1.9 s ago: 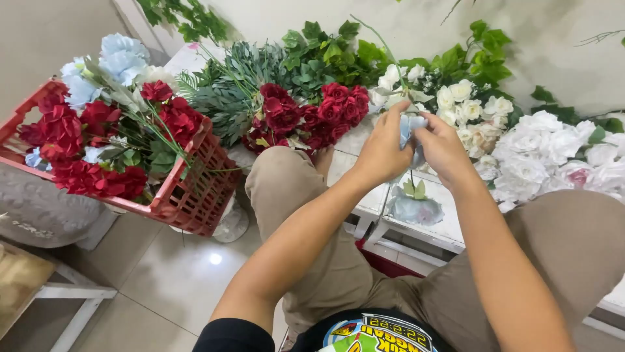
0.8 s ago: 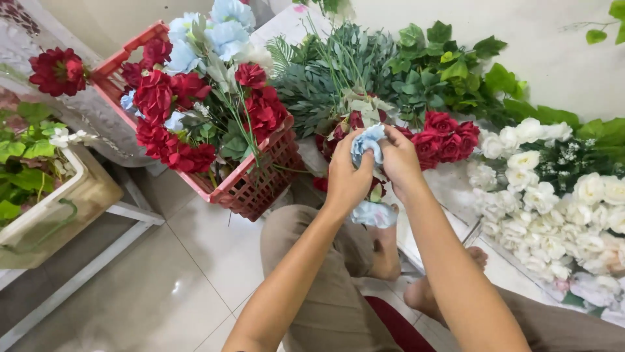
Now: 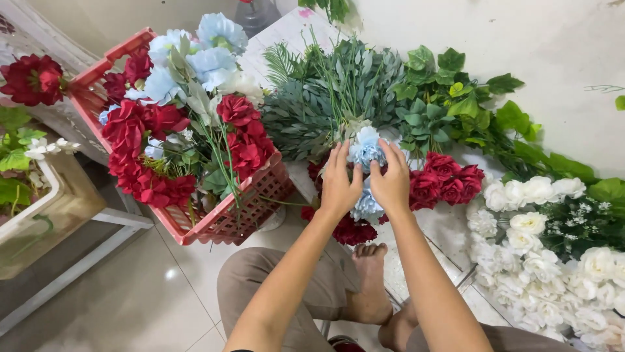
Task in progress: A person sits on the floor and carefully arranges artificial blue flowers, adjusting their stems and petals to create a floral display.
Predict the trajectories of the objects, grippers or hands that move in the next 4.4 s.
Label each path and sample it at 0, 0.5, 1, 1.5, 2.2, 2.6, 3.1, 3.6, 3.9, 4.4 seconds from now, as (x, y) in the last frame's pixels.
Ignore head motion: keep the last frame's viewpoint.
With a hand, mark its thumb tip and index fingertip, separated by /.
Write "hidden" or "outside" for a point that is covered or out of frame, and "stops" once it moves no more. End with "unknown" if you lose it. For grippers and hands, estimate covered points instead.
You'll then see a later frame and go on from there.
light blue artificial flower stem: (214, 72) (214, 72) (214, 72) (207, 81) (272, 46) (445, 83) outside outside outside outside
left hand: (358, 165)/(347, 139) (353, 181)/(347, 154) (232, 198)/(227, 180) (210, 215)/(210, 190) (270, 209)/(270, 179) (418, 246)/(431, 222) outside outside outside outside
right hand: (373, 163)/(379, 140) (362, 175)/(360, 155) (253, 192)/(247, 189) (226, 187)/(228, 178) (291, 175)/(287, 164) (425, 235)/(420, 223) outside outside outside outside

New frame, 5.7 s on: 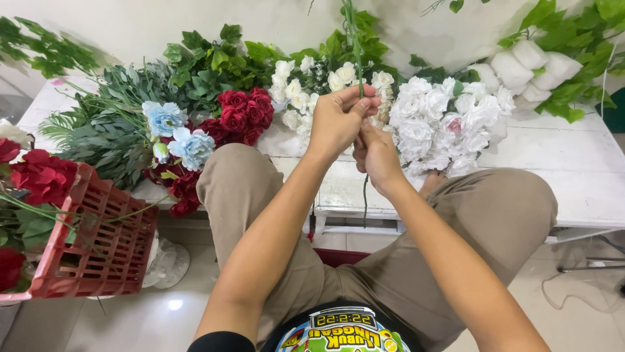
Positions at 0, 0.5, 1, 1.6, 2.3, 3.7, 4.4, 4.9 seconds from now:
light blue artificial flower stem: (355, 44) (337, 47) (346, 48) (355, 50) (359, 50) (382, 48) (411, 48) (377, 46)
left hand: (365, 100)/(373, 90) (355, 88)/(361, 70) (370, 98)/(369, 76) (369, 94)/(372, 72) (365, 95)/(377, 85) (374, 130)/(382, 120) (381, 110)/(378, 92) (369, 106)/(370, 96)
right hand: (365, 119)/(359, 146) (374, 130)/(352, 141) (374, 127)/(361, 145) (371, 126)/(360, 145) (372, 127)/(356, 137) (389, 116)/(384, 92) (368, 137)/(365, 132) (376, 134)/(371, 126)

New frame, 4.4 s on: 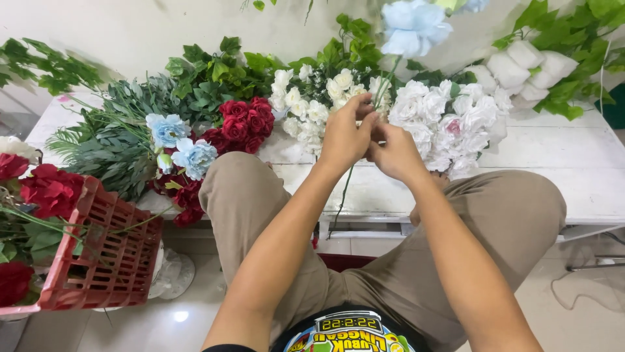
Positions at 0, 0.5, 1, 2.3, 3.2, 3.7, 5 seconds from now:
light blue artificial flower stem: (400, 57) (368, 56) (410, 79) (406, 115) (416, 121) (406, 123) (394, 107)
left hand: (374, 117)/(371, 99) (363, 113)/(364, 104) (358, 115)/(361, 102) (376, 134)/(376, 130) (421, 139)/(424, 122) (395, 131)/(426, 140) (396, 134)/(401, 124)
right hand: (364, 144)/(361, 139) (371, 140)/(366, 132) (378, 108)/(385, 110) (376, 157)/(389, 131) (416, 208)/(425, 190) (426, 211)/(433, 199) (407, 144)/(407, 145)

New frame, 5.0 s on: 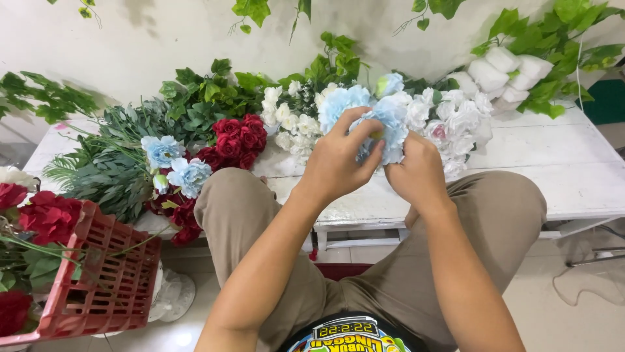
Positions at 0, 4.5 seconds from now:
light blue artificial flower stem: (374, 117) (358, 107)
left hand: (376, 143)/(380, 133) (359, 128)/(366, 118)
right hand: (390, 151)/(391, 153) (355, 351)/outside

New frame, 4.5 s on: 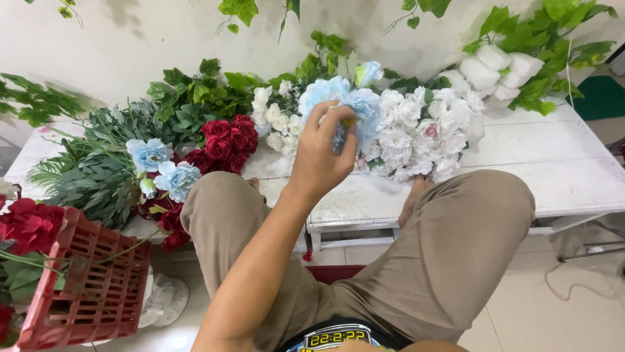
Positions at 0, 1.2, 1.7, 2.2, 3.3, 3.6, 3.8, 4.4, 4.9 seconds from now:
light blue artificial flower stem: (347, 106) (358, 118) (350, 114) (341, 110) (340, 107) (335, 108) (335, 107) (346, 107) (345, 104)
left hand: (348, 127)/(355, 117) (357, 126)/(351, 107) (357, 127)/(347, 107) (351, 122)/(343, 105) (345, 132)/(348, 112) stops
right hand: outside (383, 135)/(383, 118) (371, 150)/(376, 109) (359, 147)/(371, 103) (364, 122)/(363, 120) (364, 123)/(365, 119) (363, 126)/(366, 116) (364, 129)/(365, 118) (354, 133)/(358, 116)

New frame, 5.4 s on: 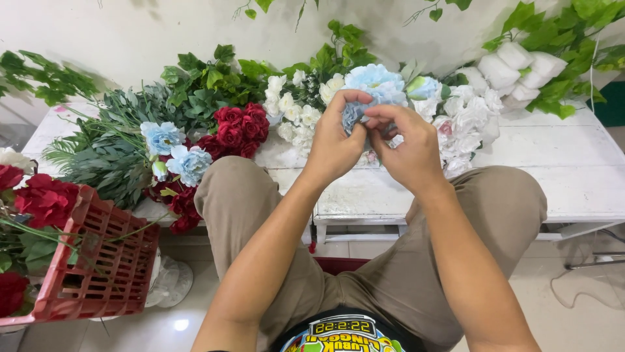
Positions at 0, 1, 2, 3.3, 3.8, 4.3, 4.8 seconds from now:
light blue artificial flower stem: (375, 94) (372, 95) (373, 102) (382, 58) (396, 46) (351, 61) (350, 57)
left hand: (359, 127)/(372, 101) (352, 125)/(365, 102) (354, 99)/(351, 91) (365, 108)/(356, 66) (372, 134)/(369, 115) (359, 115)/(354, 105) (356, 105)/(358, 102)
right hand: (369, 126)/(366, 112) (372, 123)/(387, 84) (391, 135)/(393, 125) (358, 110)/(357, 112) (383, 79)/(380, 85) (370, 118)/(363, 115) (360, 149)/(362, 131)

